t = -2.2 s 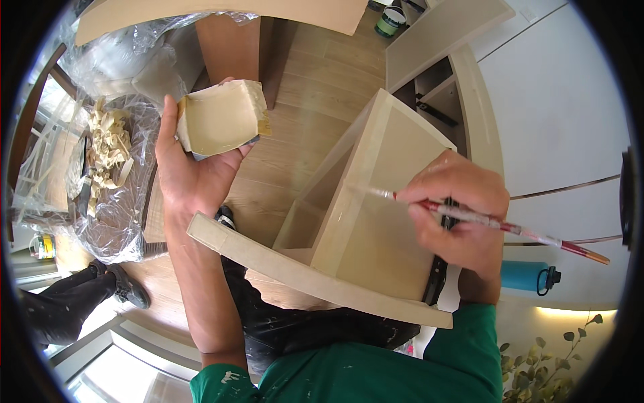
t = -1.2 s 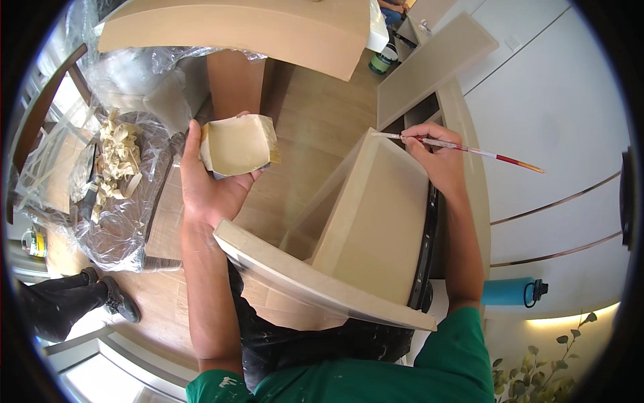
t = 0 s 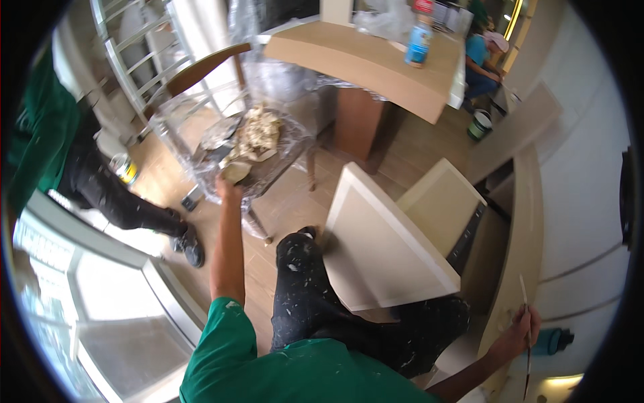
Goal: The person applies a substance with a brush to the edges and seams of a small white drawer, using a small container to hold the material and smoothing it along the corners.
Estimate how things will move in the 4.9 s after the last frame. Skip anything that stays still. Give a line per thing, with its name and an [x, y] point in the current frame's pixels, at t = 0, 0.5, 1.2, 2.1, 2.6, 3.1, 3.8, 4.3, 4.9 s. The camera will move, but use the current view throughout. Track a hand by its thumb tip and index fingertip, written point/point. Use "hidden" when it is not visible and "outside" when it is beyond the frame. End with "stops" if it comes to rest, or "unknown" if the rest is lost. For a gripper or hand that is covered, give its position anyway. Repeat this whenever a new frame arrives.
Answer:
white wooden drawer with black rail: [408, 230] [408, 230] [408, 230] [408, 230] [408, 230] [408, 230] [413, 213] stops
thin red-handled paintbrush: [528, 338] [520, 326] [487, 237] [500, 248] [498, 249] [472, 228] stops
strip of masking tape: [439, 169] [439, 169] [439, 169] hidden hidden [459, 172] [433, 132] [452, 138] [434, 155]
left hand: [223, 171]/[228, 164] [206, 167]/[201, 168] [444, 163]/[452, 157] [479, 198]/[478, 196] [474, 192]/[473, 187] [465, 161]/[461, 161] [429, 102]/[424, 109] [453, 119]/[456, 125] [438, 147]/[446, 154]
right hand: [530, 314]/[529, 307] [530, 300]/[528, 278] [494, 204]/[504, 198] [511, 215]/[516, 210] [510, 216]/[515, 210] [477, 202]/[492, 197] [470, 200]/[487, 194] stops

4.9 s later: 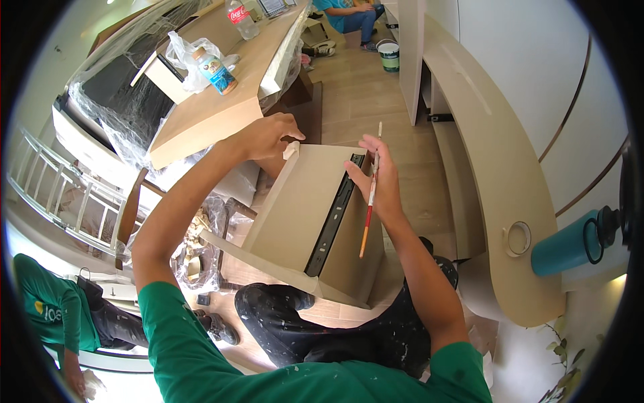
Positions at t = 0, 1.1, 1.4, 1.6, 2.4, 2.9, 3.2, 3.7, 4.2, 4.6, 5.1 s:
white wooden drawer with black rail: [304, 219] [310, 216] [311, 217] [313, 220] [334, 223] [350, 222] [348, 223] [356, 235] [345, 227] [335, 220] [334, 216]
thin red-handled paintbrush: [372, 191] [375, 189] [381, 187] [384, 187] [398, 181] [406, 179] [401, 182] [405, 187] [400, 184] [397, 192] [418, 190]
strip of masking tape: [291, 150] [248, 188] [217, 212] [198, 225] [94, 214] [155, 232] [176, 226] [195, 227] hidden hidden hidden
left hand: [285, 142]/[300, 139] [238, 183]/[234, 182] [194, 217]/[190, 213] [168, 237]/[164, 231] [90, 220]/[91, 212] [146, 224]/[147, 231] [174, 228]/[167, 225] [191, 230]/[190, 230] [172, 213]/[170, 209] [208, 224]/[222, 218] [208, 203]/[229, 218]
right hand: [346, 164]/[367, 137] [348, 163]/[368, 137] [351, 162]/[369, 136] [352, 161]/[369, 136] [362, 158]/[376, 135] [370, 153]/[381, 132] [368, 155]/[380, 132] [369, 159]/[381, 134] [366, 157]/[376, 134] [370, 158]/[382, 137] [405, 149]/[400, 157]

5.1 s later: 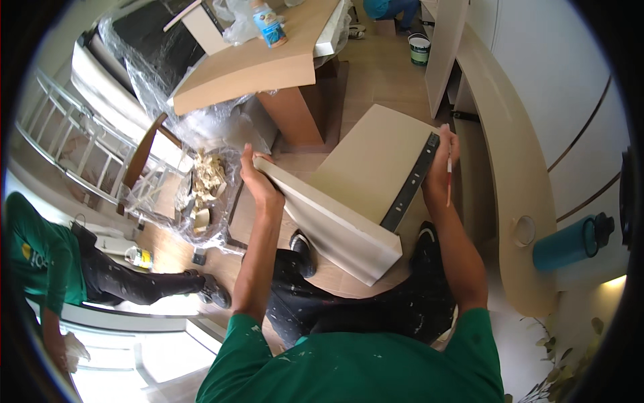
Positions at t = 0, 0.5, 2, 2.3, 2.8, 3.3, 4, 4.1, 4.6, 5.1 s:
white wooden drawer with black rail: [357, 186] [365, 200] [318, 250] [316, 256] [308, 256] [310, 257] [305, 256] [308, 253] [319, 250] [320, 238]
thin red-handled paintbrush: [449, 169] [462, 229] [399, 265] [393, 267] [378, 257] [375, 250] [376, 253] [374, 248] [370, 279] [360, 274]
left hand: [244, 150]/[263, 167] [222, 146]/[255, 164] [200, 231]/[227, 234] [206, 240]/[226, 243] [206, 247]/[226, 238] [235, 271]/[226, 258] [195, 250]/[219, 242] [198, 244]/[226, 248] [203, 240]/[219, 249] [210, 220]/[224, 233]
right hand: [443, 130]/[436, 137] [476, 179]/[474, 171] [378, 249]/[396, 225] [371, 250]/[390, 226] [352, 249]/[371, 222] [350, 255]/[372, 219] [347, 255]/[369, 222] [344, 254]/[364, 223] [342, 268]/[365, 257] [334, 259]/[350, 255]

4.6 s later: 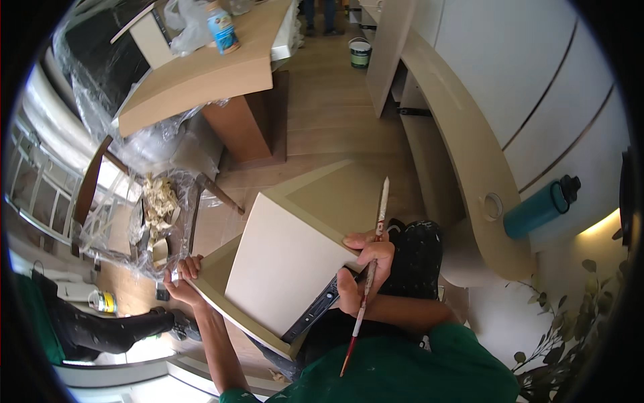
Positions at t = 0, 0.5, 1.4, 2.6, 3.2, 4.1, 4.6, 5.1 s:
white wooden drawer with black rail: [292, 262] [290, 249] [283, 261] [279, 266] [276, 266] [239, 297] stops
thin red-handled paintbrush: [369, 277] [357, 274] [376, 280] [379, 270] [387, 269] [329, 177] [265, 170] [247, 184]
small square paint container: [160, 252] [160, 252] [160, 252] [160, 252] [162, 250] [186, 247] [216, 270] [202, 283]
left hand: [166, 271]/[184, 279] [169, 247]/[186, 260] [174, 241]/[195, 236] [196, 302]/[172, 291] [177, 251]/[144, 257] [203, 272]/[149, 231] [239, 299]/[168, 243] [226, 309]/[153, 255]
right hand: [337, 272]/[358, 256] [325, 265]/[344, 256] [344, 270]/[367, 249] [352, 288]/[366, 253] [360, 287]/[373, 251] [315, 188]/[293, 165] [232, 236]/[230, 232] [232, 232]/[225, 231]

